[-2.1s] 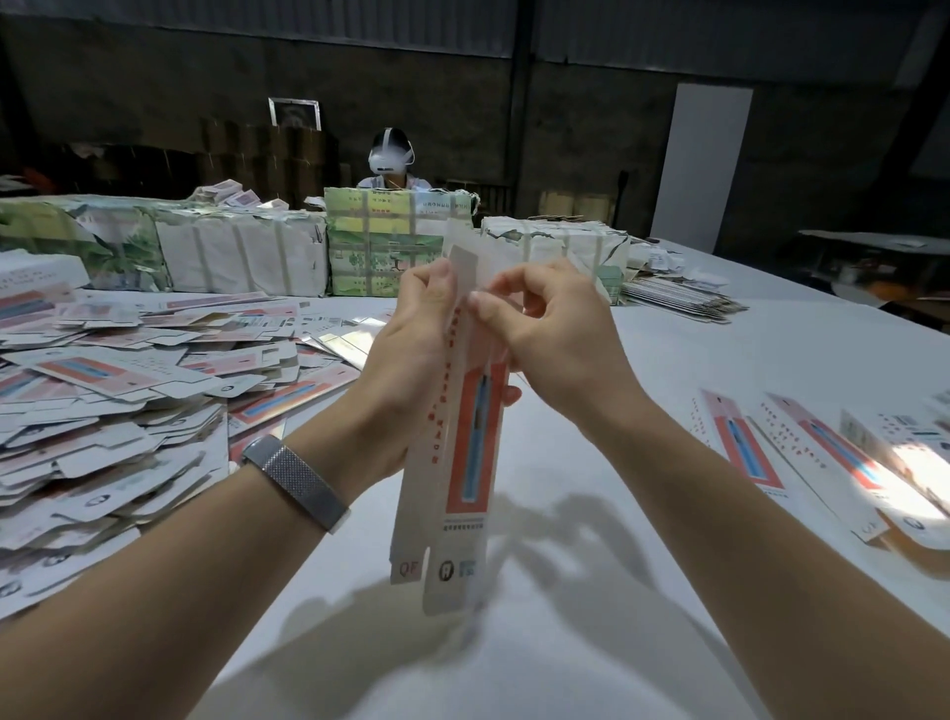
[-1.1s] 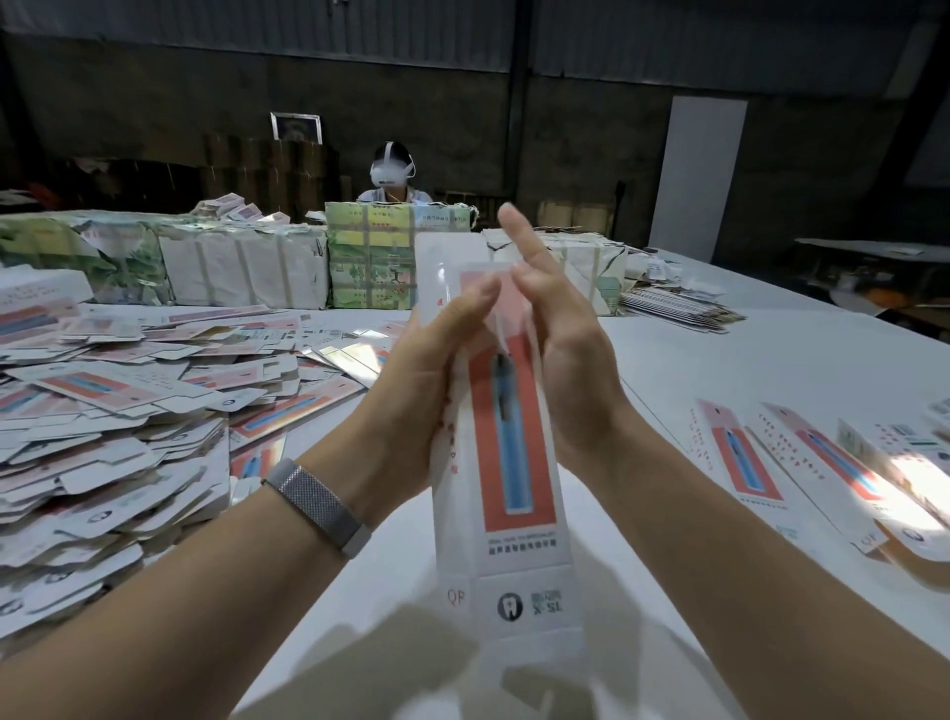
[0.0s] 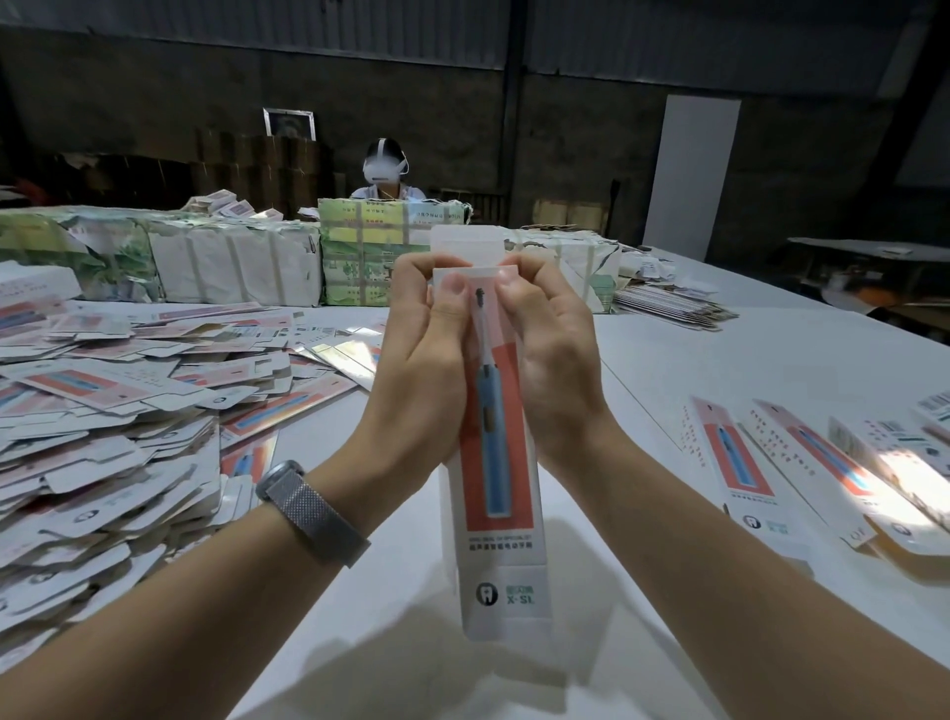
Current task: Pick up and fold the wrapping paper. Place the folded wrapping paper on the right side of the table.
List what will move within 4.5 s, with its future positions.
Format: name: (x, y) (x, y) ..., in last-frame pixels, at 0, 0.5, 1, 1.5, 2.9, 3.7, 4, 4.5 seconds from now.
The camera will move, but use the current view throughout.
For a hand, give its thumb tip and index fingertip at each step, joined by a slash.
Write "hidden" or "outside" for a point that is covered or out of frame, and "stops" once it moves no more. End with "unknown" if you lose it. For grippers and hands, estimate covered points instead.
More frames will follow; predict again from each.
white and red toothbrush carton: (493, 438) (476, 440) (477, 441) (464, 461) (451, 464) (670, 427) outside (870, 458)
left hand: (456, 274)/(471, 277) (459, 273)/(479, 283) (451, 274)/(458, 250) (453, 290)/(462, 277) (465, 277)/(469, 236) (482, 295)/(499, 242) unknown
right hand: (499, 272)/(483, 287) (499, 280)/(492, 272) (487, 281)/(481, 261) (468, 286)/(475, 294) (485, 274)/(456, 284) (552, 325)/(555, 305) (744, 422)/(766, 409) (553, 349)/(561, 358)

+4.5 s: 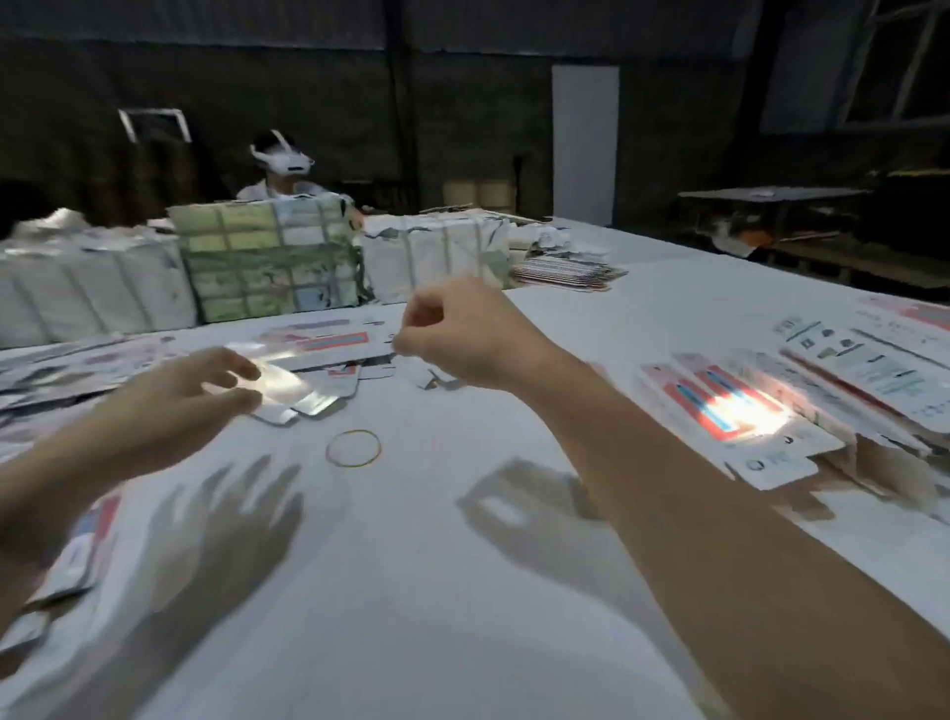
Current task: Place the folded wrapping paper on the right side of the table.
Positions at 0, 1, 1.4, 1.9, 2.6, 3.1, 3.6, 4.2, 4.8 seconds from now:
white and red toothbrush carton: hidden (266, 328) (282, 329) (326, 402) (288, 435) (300, 432) (280, 434) (300, 422) (296, 438)
left hand: (272, 392)/(262, 369) (180, 175)/(232, 184) (226, 205)/(274, 223) (280, 321)/(267, 272) (231, 297)/(347, 328) (236, 294)/(366, 352) (241, 323)/(334, 303) (237, 291)/(204, 234) (232, 308)/(247, 262)
right hand: (411, 336)/(421, 345) (218, 357)/(263, 285) (225, 369)/(287, 218) (330, 272)/(319, 250) (262, 281)/(297, 292) (274, 260)/(309, 307) (273, 257)/(276, 246) (274, 284)/(283, 207) (269, 298)/(260, 273)

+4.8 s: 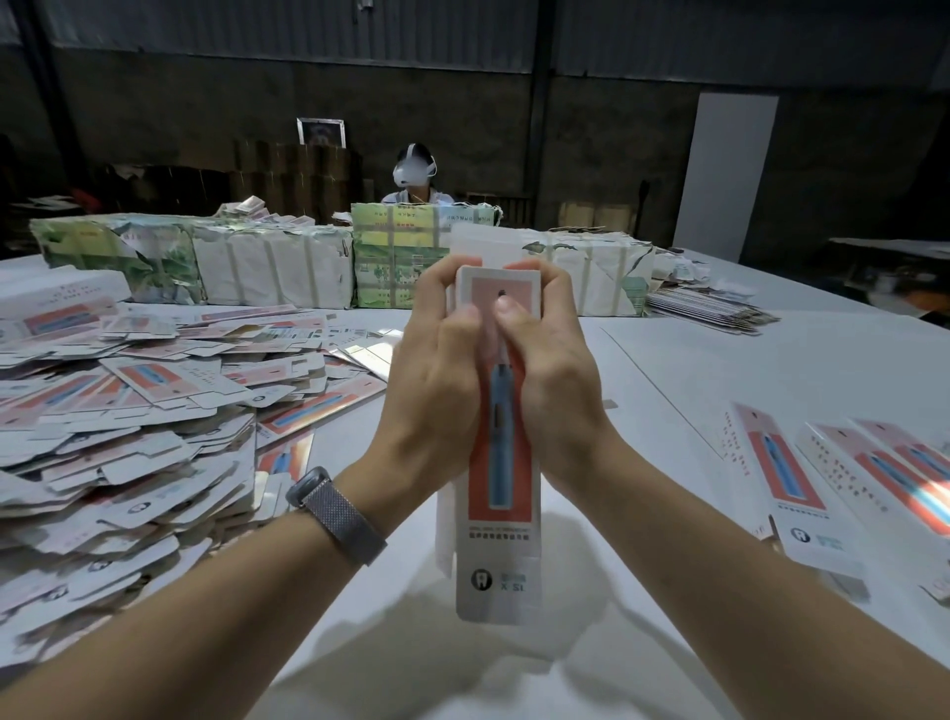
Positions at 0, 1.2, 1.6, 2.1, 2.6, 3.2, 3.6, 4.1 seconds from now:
white and red toothbrush carton: (497, 430) (518, 447) (507, 469) (497, 455) (485, 456) (490, 468) (501, 467) (489, 459)
left hand: (470, 301)/(487, 261) (496, 295)/(486, 247) (501, 308)/(514, 296) (499, 300)/(494, 251) (503, 305)/(506, 250) (508, 311)/(512, 258) (510, 309)/(518, 263) (499, 288)/(503, 272)
right hand: (498, 297)/(490, 272) (509, 308)/(511, 258) (529, 270)/(528, 297) (511, 275)/(480, 283) (531, 271)/(489, 265) (533, 284)/(497, 277) (536, 287)/(505, 283) (521, 273)/(487, 285)

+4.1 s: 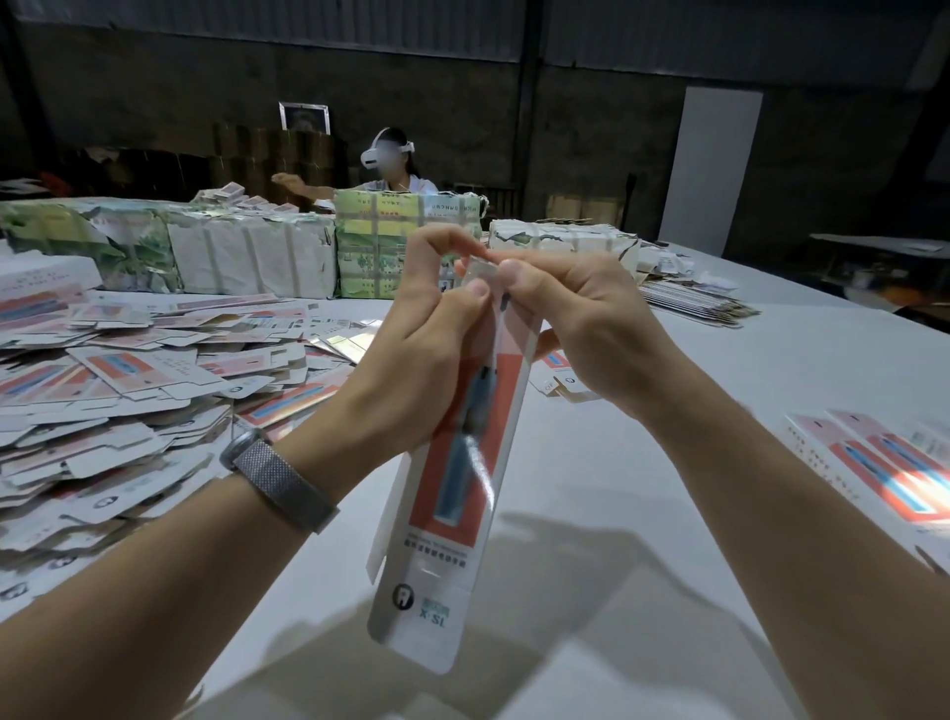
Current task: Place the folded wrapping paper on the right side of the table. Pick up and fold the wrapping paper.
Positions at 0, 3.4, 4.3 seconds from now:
white and red toothbrush carton: (460, 453) (906, 457) (906, 457)
left hand: (480, 277)/(484, 261) (346, 401)/(342, 366) (382, 228)/(401, 207)
right hand: (503, 262)/(467, 274) (507, 326)/(525, 361) (375, 307)/(391, 279)

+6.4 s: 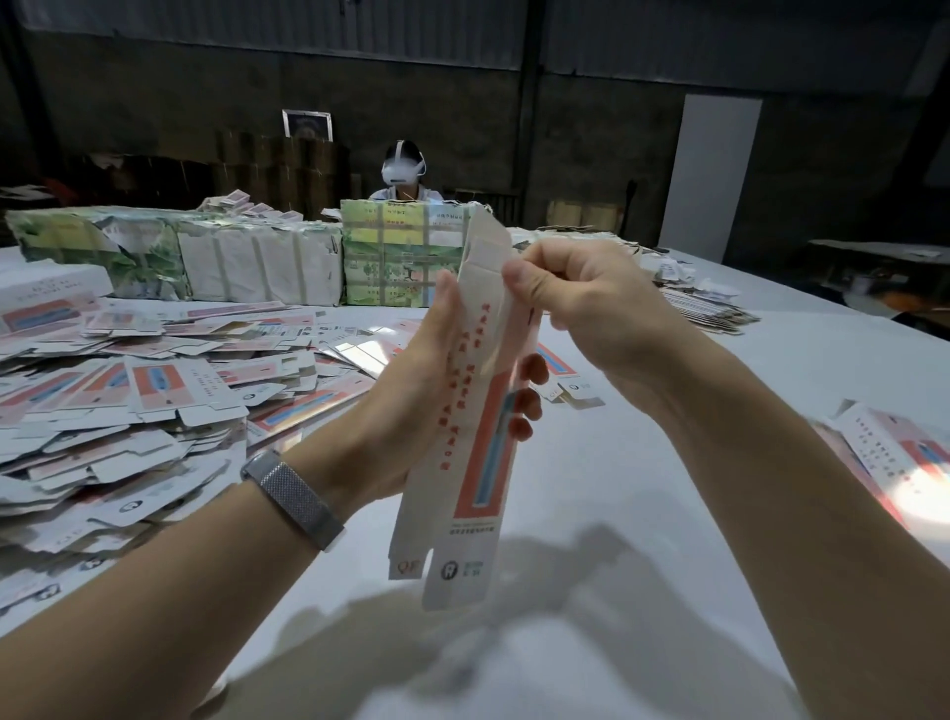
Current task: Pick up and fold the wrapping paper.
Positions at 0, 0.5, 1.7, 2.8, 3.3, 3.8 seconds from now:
white and red toothbrush carton: (468, 416) (470, 401) (464, 424) (460, 450) (451, 454) (439, 458)
left hand: (455, 272)/(537, 333) (490, 262)/(531, 289) (452, 292)/(463, 257) (477, 305)/(461, 238) (486, 314)/(469, 235) (482, 305)/(457, 223)
right hand: (502, 261)/(507, 303) (473, 253)/(474, 230) (474, 293)/(470, 267) (498, 286)/(468, 279) (509, 282)/(473, 274) (505, 282)/(469, 274)

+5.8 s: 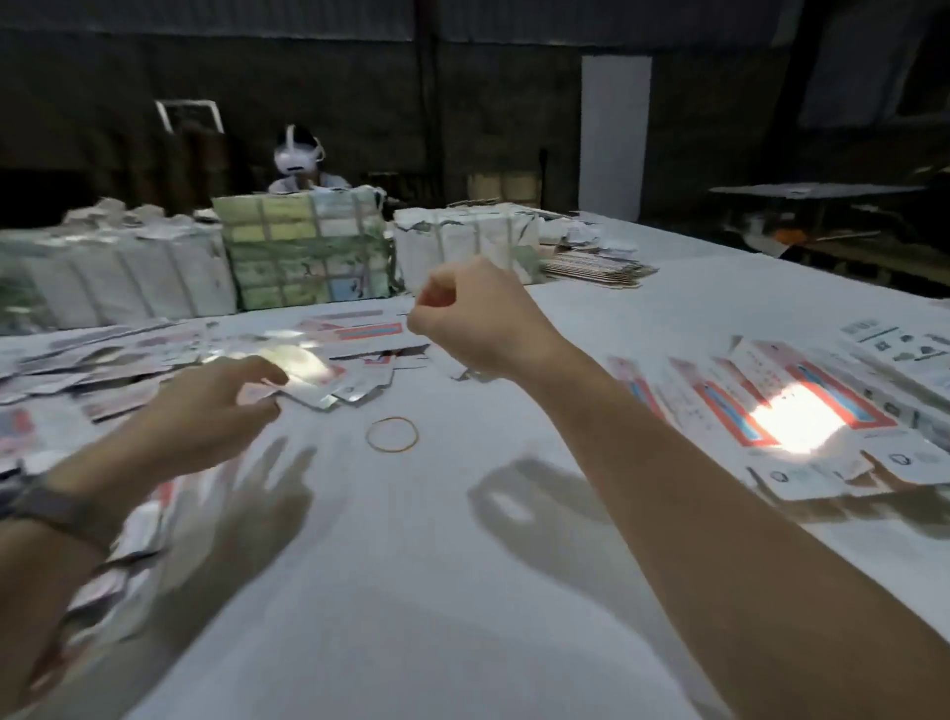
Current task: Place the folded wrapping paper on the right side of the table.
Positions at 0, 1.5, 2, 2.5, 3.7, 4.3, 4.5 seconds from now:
white and red toothbrush carton: hidden (373, 315) (340, 369) (313, 368) (306, 425) (320, 413) (329, 419)
left hand: (275, 398)/(286, 368) (358, 356)/(391, 306) (345, 328)/(327, 257) (288, 271)/(353, 249) (300, 269)/(357, 273) (279, 277)/(276, 222) (277, 275)/(284, 231)
right hand: (408, 320)/(411, 327) (327, 289)/(388, 200) (341, 280)/(327, 200) (302, 252)/(319, 208) (314, 272)/(357, 315) (326, 249)/(346, 218) (335, 247)/(316, 238)

